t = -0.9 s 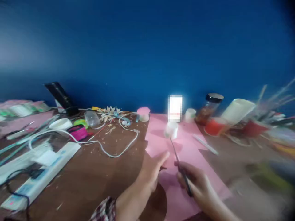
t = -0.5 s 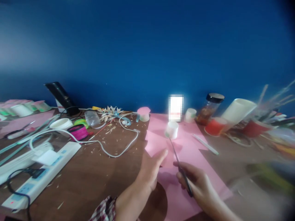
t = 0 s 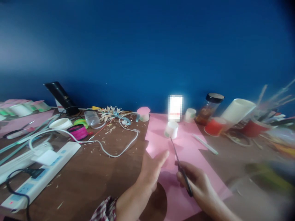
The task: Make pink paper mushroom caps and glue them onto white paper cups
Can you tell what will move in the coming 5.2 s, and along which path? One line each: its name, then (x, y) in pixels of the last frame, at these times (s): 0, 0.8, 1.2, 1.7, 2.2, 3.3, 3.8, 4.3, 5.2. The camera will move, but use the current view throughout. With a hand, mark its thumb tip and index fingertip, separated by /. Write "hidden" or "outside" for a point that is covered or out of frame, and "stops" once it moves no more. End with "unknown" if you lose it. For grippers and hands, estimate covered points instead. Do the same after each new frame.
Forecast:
left hand: (169, 150)/(160, 144) (168, 149)/(160, 144) (167, 148)/(160, 145) (169, 149)/(162, 144) (169, 150)/(164, 145) (169, 150)/(164, 147) (170, 151)/(165, 145) stops

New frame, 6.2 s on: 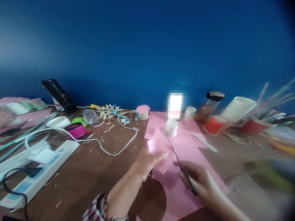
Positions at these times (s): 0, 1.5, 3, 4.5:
dark-handled scissors: (180, 164) (206, 148) (204, 142) (178, 154)
small pink paper piece: (161, 147) (188, 167) (171, 137) (164, 135)
left hand: (168, 152)/(161, 140) (196, 178)/(194, 168) (177, 147)/(174, 150) (172, 145)/(169, 149)
right hand: (178, 171)/(173, 165) (199, 158)/(197, 144) (194, 147)/(197, 139) (175, 159)/(172, 153)

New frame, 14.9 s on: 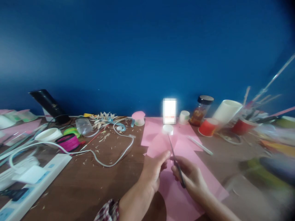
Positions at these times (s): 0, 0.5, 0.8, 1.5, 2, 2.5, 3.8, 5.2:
left hand: (170, 151)/(167, 154) (176, 153)/(173, 155) (168, 151)/(164, 149) (169, 151)/(165, 151) stops

